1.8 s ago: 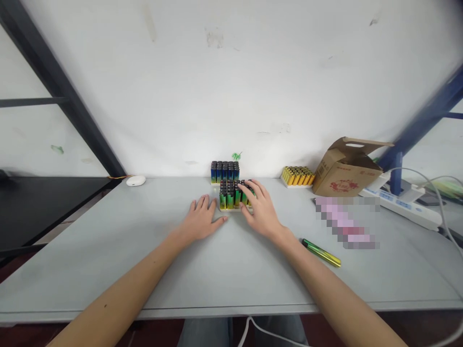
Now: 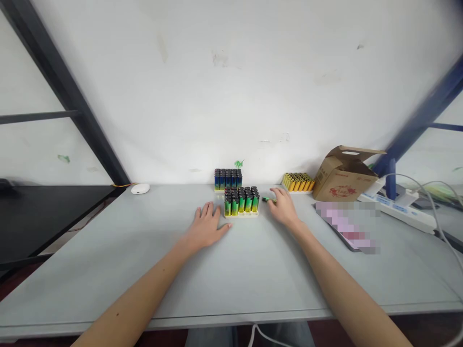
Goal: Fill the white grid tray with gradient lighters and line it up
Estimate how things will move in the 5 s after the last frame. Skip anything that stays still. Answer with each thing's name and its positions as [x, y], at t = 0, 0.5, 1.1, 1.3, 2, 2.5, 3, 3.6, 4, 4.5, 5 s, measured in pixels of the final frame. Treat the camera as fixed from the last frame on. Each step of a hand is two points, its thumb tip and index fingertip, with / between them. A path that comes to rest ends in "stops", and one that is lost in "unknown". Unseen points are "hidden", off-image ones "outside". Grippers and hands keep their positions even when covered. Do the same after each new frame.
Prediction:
green-yellow gradient lighter: [270, 200] [280, 189] [242, 216] [235, 215] [232, 215] [230, 219] [231, 221] [232, 221] [232, 216] [238, 215] [238, 214]
left hand: [231, 224]/[220, 208] [226, 210]/[221, 195] [247, 224]/[246, 224] [244, 215]/[245, 219] [228, 200]/[242, 212] [228, 207]/[231, 216] [231, 212]/[234, 218] [232, 211]/[235, 219] [231, 207]/[242, 213] [244, 214]/[248, 217] [246, 217]/[248, 216]
right hand: [271, 199]/[269, 191] [272, 189]/[276, 188] [239, 219]/[243, 211] [258, 199]/[253, 195] [270, 193]/[264, 193] [268, 193]/[263, 193] [267, 193]/[262, 194] [266, 194]/[261, 194] [268, 192]/[264, 191] [256, 201]/[249, 198] [242, 211]/[241, 204]

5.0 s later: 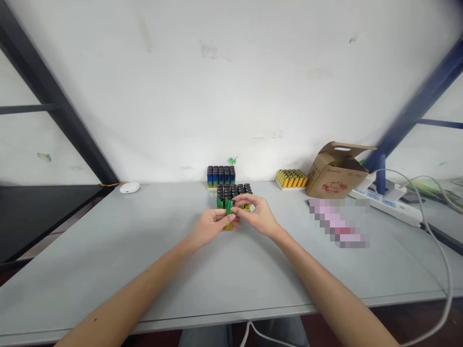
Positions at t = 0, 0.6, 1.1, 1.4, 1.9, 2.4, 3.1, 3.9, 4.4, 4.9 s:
green-yellow gradient lighter: [229, 212] [240, 203] [240, 203] [240, 203] [241, 202] [241, 202] [241, 202] [241, 202] hidden hidden
white grid tray of green gradient lighters: [234, 196] [234, 196] [234, 196] [234, 196] [234, 196] [234, 196] [234, 196] [233, 200] [236, 200] [251, 196]
left hand: [237, 215]/[240, 214] [227, 213]/[226, 215] [212, 199]/[212, 203] [211, 205]/[211, 201] [216, 212]/[217, 206] [216, 212]/[217, 213] [217, 212]/[217, 213] [218, 217]/[219, 206] [221, 217]/[222, 206] [219, 217]/[216, 205]
right hand: [234, 209]/[233, 202] [240, 205]/[238, 200] [241, 205]/[238, 199] [240, 205]/[237, 200] [243, 203]/[241, 197] [246, 202]/[244, 196] [241, 204]/[237, 196] [242, 214]/[244, 196] [244, 216]/[247, 194] [257, 209]/[261, 192]

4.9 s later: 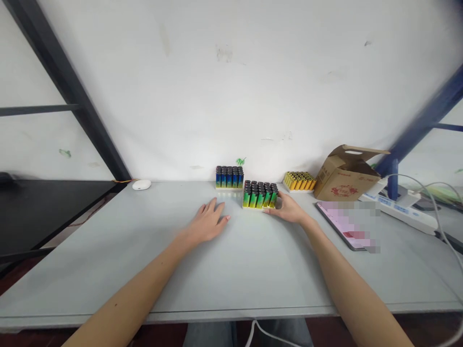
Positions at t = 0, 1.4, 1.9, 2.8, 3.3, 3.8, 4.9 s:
white grid tray of green gradient lighters: [260, 196] [262, 187] [262, 186] [261, 181] stops
right hand: [265, 210]/[268, 193] [240, 216]/[253, 200] [242, 213]/[253, 200] [250, 203]/[257, 192] [248, 205]/[255, 193] [250, 203]/[255, 191] [247, 212]/[249, 200]

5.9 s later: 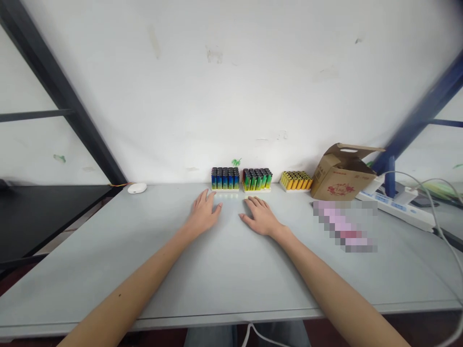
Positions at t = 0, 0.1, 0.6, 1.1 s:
left hand: [219, 203]/[215, 193] [223, 194]/[218, 181] [227, 189]/[225, 175] [231, 191]/[226, 181]

